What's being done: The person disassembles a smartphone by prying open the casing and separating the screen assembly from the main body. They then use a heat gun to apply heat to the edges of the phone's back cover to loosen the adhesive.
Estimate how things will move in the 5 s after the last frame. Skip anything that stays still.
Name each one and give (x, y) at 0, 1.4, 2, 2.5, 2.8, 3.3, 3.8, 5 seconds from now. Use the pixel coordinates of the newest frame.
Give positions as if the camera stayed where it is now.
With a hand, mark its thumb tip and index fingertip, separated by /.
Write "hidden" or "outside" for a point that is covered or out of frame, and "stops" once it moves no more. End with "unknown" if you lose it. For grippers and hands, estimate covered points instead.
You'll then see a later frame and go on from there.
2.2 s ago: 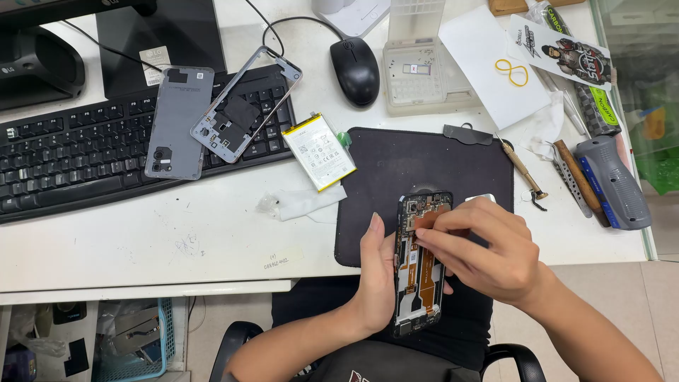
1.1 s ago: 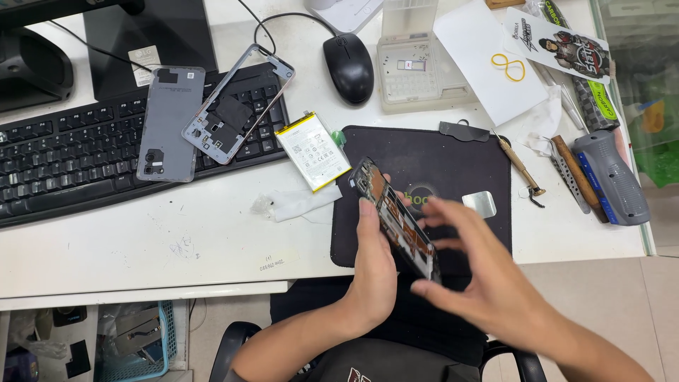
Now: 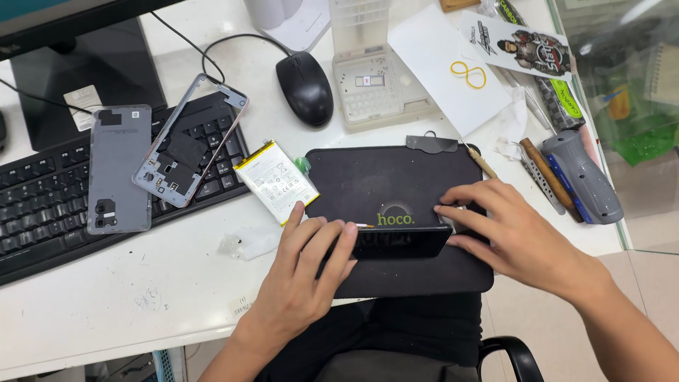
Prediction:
smartphone main body: (387, 236) (409, 215) (400, 216) (399, 219) (399, 220) (399, 219) (398, 219) (403, 230)
phone screen assembly: (390, 243) (411, 221) (403, 226) (402, 228) (402, 229) (402, 228) (402, 227) (405, 240)
thin silver pry card: (454, 220) (475, 201) (433, 206) (434, 211) (434, 212) (436, 211) (434, 215) (428, 236)
left hand: (353, 256)/(352, 223) (387, 247)/(379, 201) (386, 247)/(381, 207) (386, 250)/(380, 210) (387, 250)/(381, 210) (386, 250)/(381, 210) (387, 249)/(382, 209) (383, 253)/(391, 224)
right hand: (455, 248)/(440, 214) (487, 214)/(509, 187) (449, 218)/(449, 211) (452, 228)/(451, 215) (451, 227)/(449, 216) (452, 225)/(451, 208) (458, 228)/(449, 208) (431, 230)/(429, 220)

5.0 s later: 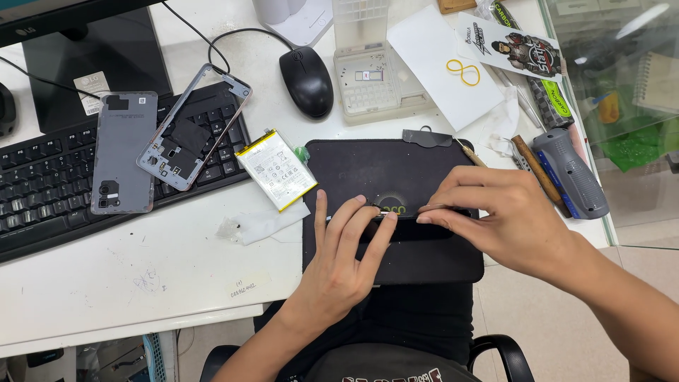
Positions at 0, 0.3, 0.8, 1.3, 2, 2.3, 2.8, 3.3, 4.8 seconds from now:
thin silver pry card: (426, 215) hidden hidden hidden (439, 239) (438, 239) (434, 236) hidden (444, 241)
left hand: (383, 244)/(392, 214) (384, 244)/(401, 225) (381, 243)/(410, 226) (382, 243)/(409, 224) (384, 245)/(412, 225) (383, 245)/(413, 226) (387, 245)/(409, 223) (384, 245)/(411, 230) (392, 246)/(409, 222)
right hand: (430, 220)/(428, 211) (428, 221)/(426, 210) (424, 220)/(423, 211) (420, 221)/(425, 207) (454, 244)/(449, 222) (450, 241)/(445, 224) (441, 232)/(441, 220) (432, 235)/(434, 220) (446, 242)/(453, 225)

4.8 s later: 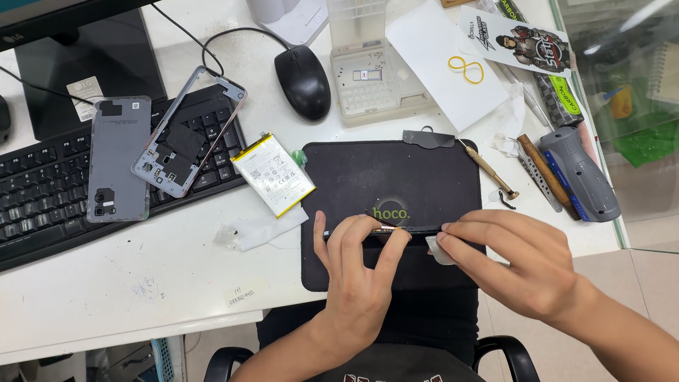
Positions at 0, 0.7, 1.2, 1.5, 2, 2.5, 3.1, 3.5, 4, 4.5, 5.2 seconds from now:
phone screen assembly: (388, 239) (386, 239) (387, 240) (387, 240) (384, 240) (412, 242) stops
thin silver pry card: (439, 249) (436, 244) (434, 247) (434, 247) (426, 241) (449, 223) (479, 201) stops
flat black pry blade: (429, 139) (429, 139) (429, 139) (429, 139) (429, 139) (429, 139) (418, 138) (426, 127) (474, 223) (430, 239) (428, 239)
right hand: (441, 250)/(448, 233) (437, 245)/(442, 229) (440, 250)/(443, 232) (436, 250)/(440, 231) (434, 244)/(437, 228) (455, 253)/(467, 232) (428, 158)/(430, 134) (440, 129)/(443, 126) (486, 229)/(481, 201) (450, 248)/(444, 230) (450, 249)/(443, 234)

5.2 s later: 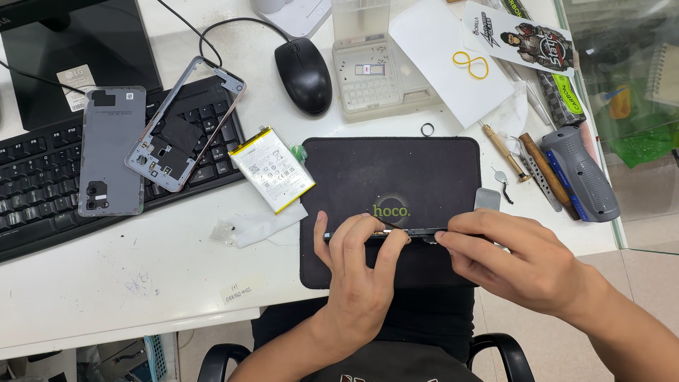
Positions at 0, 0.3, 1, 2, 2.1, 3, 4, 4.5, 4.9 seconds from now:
smartphone main body: (399, 233) (398, 233) (399, 233) (393, 235) (393, 235) (363, 260) (353, 256) (359, 242) (364, 235)
phone screen assembly: (412, 239) (411, 238) (410, 238) (394, 241) (394, 241) (363, 264) hidden hidden (366, 239)
flat black pry blade: (432, 239) (431, 240) (425, 236) (416, 238) (413, 238) hidden hidden hidden hidden
left hand: (392, 245)/(400, 231) (393, 246)/(400, 230) (390, 244)/(398, 231) (391, 243)/(369, 228) (390, 244)/(369, 229) (390, 250)/(351, 240) (369, 240)/(349, 213) (374, 236)/(343, 221) (365, 240)/(349, 212)
right hand: (454, 248)/(448, 233) (448, 263)/(446, 237) (459, 264)/(436, 234) (436, 260)/(421, 237) (436, 256)/(427, 238) (383, 253)/(364, 237) (395, 252)/(362, 239) (381, 249)/(375, 239) (390, 238)/(378, 228)

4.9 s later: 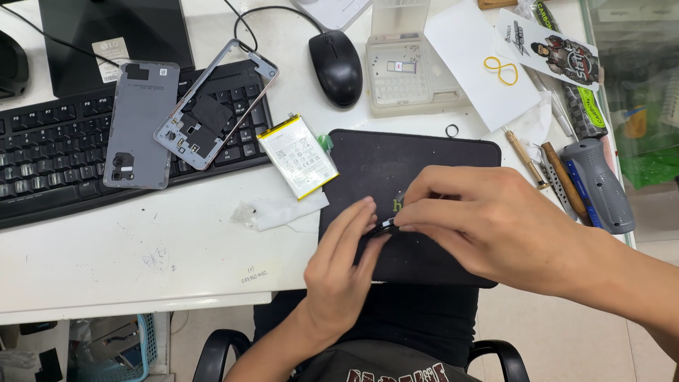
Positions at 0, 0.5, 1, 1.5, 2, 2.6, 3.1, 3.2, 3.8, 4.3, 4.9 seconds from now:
smartphone main body: (386, 227) (435, 206) (437, 207) (443, 224) (433, 215) (439, 219) (418, 219) (416, 218) (409, 232) (409, 215) (415, 228)
phone screen assembly: (387, 231) (433, 212) (430, 220) (441, 233) (429, 226) (441, 223) (420, 229) (418, 229) (411, 239) (414, 227) (418, 234)
flat black pry blade: hidden (480, 213) (487, 217) hidden hidden (497, 221) (455, 223) hidden hidden hidden hidden
left hand: (383, 234)/(371, 204) (427, 215)/(399, 172) (448, 216)/(387, 180) (465, 224)/(426, 201) (442, 228)/(411, 202) (428, 203)/(419, 173) (393, 219)/(397, 188) (394, 223)/(395, 192) (416, 241)/(398, 213) (419, 241)/(396, 219) (400, 232)/(404, 222)
right hand: (414, 232)/(404, 221) (500, 207)/(498, 194) (503, 223)/(507, 203) (484, 229)/(476, 213) (495, 233)/(465, 205) (515, 230)/(516, 218) (472, 234)/(471, 226) (458, 231)/(463, 221) (415, 223)/(406, 210) (423, 209)/(418, 199) (412, 220)/(405, 212)

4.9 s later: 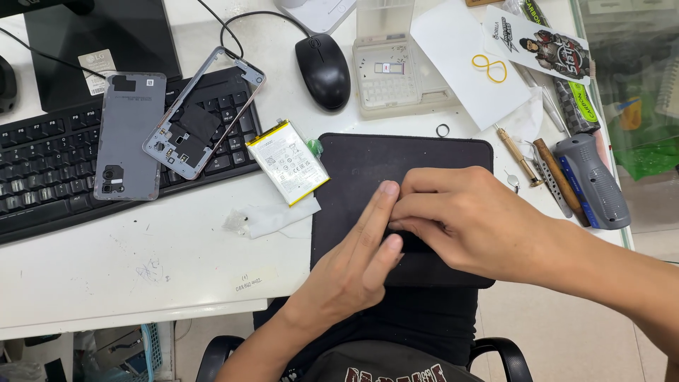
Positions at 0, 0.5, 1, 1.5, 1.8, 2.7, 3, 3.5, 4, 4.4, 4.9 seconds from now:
smartphone main body: (408, 237) (418, 216) (429, 217) (426, 218) (420, 211) (414, 236) (424, 224) (451, 209) (468, 228) (460, 245) (468, 209)
phone screen assembly: (412, 243) (421, 225) (431, 231) (426, 232) (418, 229) (346, 242) (309, 253) (284, 246) (317, 260) (299, 238) (327, 271)
flat black pry blade: hidden hidden (478, 200) (483, 199) (491, 184) (428, 204) (432, 205) (486, 188) (508, 209) (497, 219) (506, 197)
left hand: (395, 240)/(396, 232) (395, 249)/(386, 203) (388, 250)/(380, 195) (384, 257)/(377, 196) (390, 253)/(377, 194) (379, 271)/(351, 195) (350, 267)/(324, 211) (302, 290)/(278, 171) (312, 319)/(313, 193) (236, 273)/(314, 174) (318, 199)/(391, 252)
right hand: (406, 228)/(399, 219) (449, 200)/(443, 188) (476, 204)/(479, 203) (485, 203)/(482, 204) (493, 198)/(479, 190) (437, 208)/(424, 188) (448, 209)/(445, 190) (519, 179)/(506, 166) (528, 207)/(525, 197) (516, 219)/(515, 208) (526, 198)/(528, 187)

